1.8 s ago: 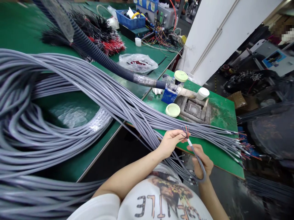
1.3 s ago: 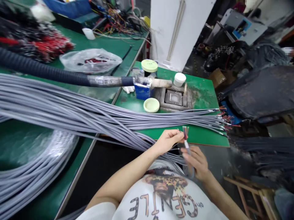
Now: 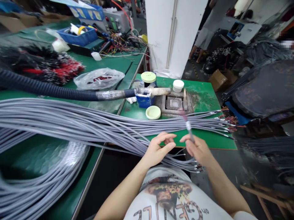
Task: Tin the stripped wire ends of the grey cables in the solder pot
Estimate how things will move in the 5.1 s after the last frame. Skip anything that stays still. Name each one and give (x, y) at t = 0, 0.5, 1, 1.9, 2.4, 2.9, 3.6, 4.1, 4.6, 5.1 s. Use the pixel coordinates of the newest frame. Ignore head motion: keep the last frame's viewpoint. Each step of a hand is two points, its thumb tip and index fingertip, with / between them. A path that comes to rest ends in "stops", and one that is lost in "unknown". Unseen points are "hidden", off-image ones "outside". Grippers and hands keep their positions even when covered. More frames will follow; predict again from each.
grey cable with stripped wire ends: (192, 137) (178, 145) (173, 147) (169, 149) (166, 148) (174, 161) (178, 143) (176, 142) (179, 139) (180, 137)
left hand: (175, 145)/(177, 139) (173, 141)/(173, 141) (165, 135)/(163, 140) (158, 136)/(156, 136) (157, 134)/(156, 132) (163, 143)/(164, 140) (153, 128)/(152, 124) (153, 125)/(154, 126) (146, 124)/(148, 124) (149, 129)/(152, 127)
right hand: (190, 140)/(186, 141) (178, 148)/(175, 155) (172, 149)/(175, 156) (166, 149)/(172, 155) (164, 149)/(170, 154) (165, 137)/(162, 144) (157, 122)/(161, 126) (155, 123)/(160, 126) (156, 115)/(161, 118) (154, 110)/(158, 112)

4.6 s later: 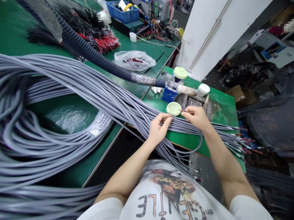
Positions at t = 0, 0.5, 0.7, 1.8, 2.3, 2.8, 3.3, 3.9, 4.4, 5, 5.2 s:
grey cable with stripped wire ends: (200, 145) (196, 142) (196, 142) (206, 137) (208, 136) (198, 140) (203, 138) (208, 137) (209, 134) (203, 157) (203, 160)
left hand: (172, 120)/(172, 119) (170, 124)/(172, 123) (170, 124)/(172, 123) (171, 124)/(171, 124) (171, 124)/(172, 124) (170, 124)/(172, 123) (170, 124)/(171, 123) (171, 124)/(172, 124) (171, 124)/(172, 124) (188, 131)/(187, 126) (190, 130)/(189, 128)
right hand: (182, 114)/(185, 118) (176, 107)/(179, 110) (176, 107)/(179, 110) (197, 107)/(199, 109) (197, 105)/(200, 109) (177, 107)/(180, 111) (188, 105)/(191, 109) (198, 106)/(200, 110) (200, 105)/(203, 110) (192, 127)/(192, 132) (191, 129)/(191, 133)

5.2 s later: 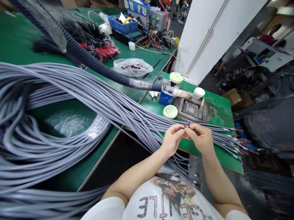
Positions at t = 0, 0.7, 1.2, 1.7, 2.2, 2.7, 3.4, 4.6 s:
grey cable with stripped wire ends: (198, 159) (199, 156) (199, 155) (198, 160) (197, 156) (198, 156) (195, 155) (208, 154)
left hand: (185, 131)/(183, 128) (192, 137)/(189, 137) (189, 137)/(186, 136) (188, 135)/(184, 136) (185, 133)/(184, 134) (192, 141)/(188, 143) (181, 130)/(179, 127) (177, 127)/(178, 123)
right hand: (185, 129)/(186, 134) (189, 132)/(188, 131) (191, 131)/(192, 133) (190, 132)/(191, 135) (187, 131)/(188, 133) (187, 131)/(188, 134) (189, 144)/(184, 140) (192, 130)/(188, 125)

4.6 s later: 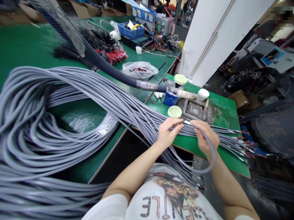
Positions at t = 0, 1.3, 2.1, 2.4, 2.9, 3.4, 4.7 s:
grey cable with stripped wire ends: (213, 153) (208, 131) (214, 127) (213, 126) (219, 148) (199, 148) (205, 152)
left hand: (181, 126)/(183, 122) (166, 123)/(168, 121) (167, 123)/(168, 121) (167, 123)/(169, 121) (175, 127)/(177, 125) (195, 144)/(197, 143) (186, 134)/(186, 132)
right hand: (196, 130)/(192, 125) (187, 103)/(185, 103) (204, 105)/(203, 105) (203, 105)/(202, 105) (206, 129)/(204, 123) (197, 150)/(193, 143) (196, 127)/(197, 132)

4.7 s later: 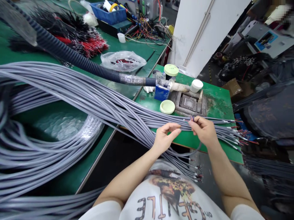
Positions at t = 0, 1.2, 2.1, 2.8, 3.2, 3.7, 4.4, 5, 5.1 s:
grey cable with stripped wire ends: (200, 147) (201, 126) (201, 127) (201, 126) (200, 137) (195, 148) stops
left hand: (179, 130)/(179, 128) (169, 124)/(171, 123) (170, 124)/(171, 123) (169, 124)/(171, 123) (172, 124)/(174, 123) (188, 126)/(187, 125) (187, 125)/(185, 126) (185, 127)/(184, 128) (185, 127)/(184, 128)
right hand: (189, 122)/(191, 126) (191, 103)/(195, 104) (191, 103)/(196, 105) (192, 102)/(195, 104) (195, 111)/(196, 114) (191, 126)/(190, 126) (191, 125)/(192, 126) (187, 127)/(189, 128) (186, 127)/(188, 128)

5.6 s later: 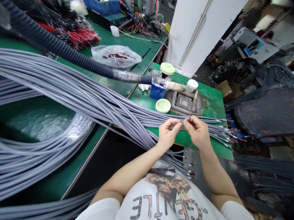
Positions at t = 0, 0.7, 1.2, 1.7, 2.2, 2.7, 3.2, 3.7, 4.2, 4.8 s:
grey cable with stripped wire ends: (190, 146) (202, 125) (201, 125) (201, 124) (201, 123) (199, 128) (191, 130) (188, 133) (188, 130) (199, 130)
left hand: (182, 124)/(181, 125) (165, 123)/(167, 121) stops
right hand: (185, 122)/(185, 126) (189, 102)/(191, 103) (187, 103)/(189, 103) (187, 103)/(189, 103) (187, 101)/(190, 103) (192, 102)/(195, 104) (177, 103)/(180, 106) (165, 102)/(170, 106) (171, 100)/(175, 103) (189, 101)/(191, 104)

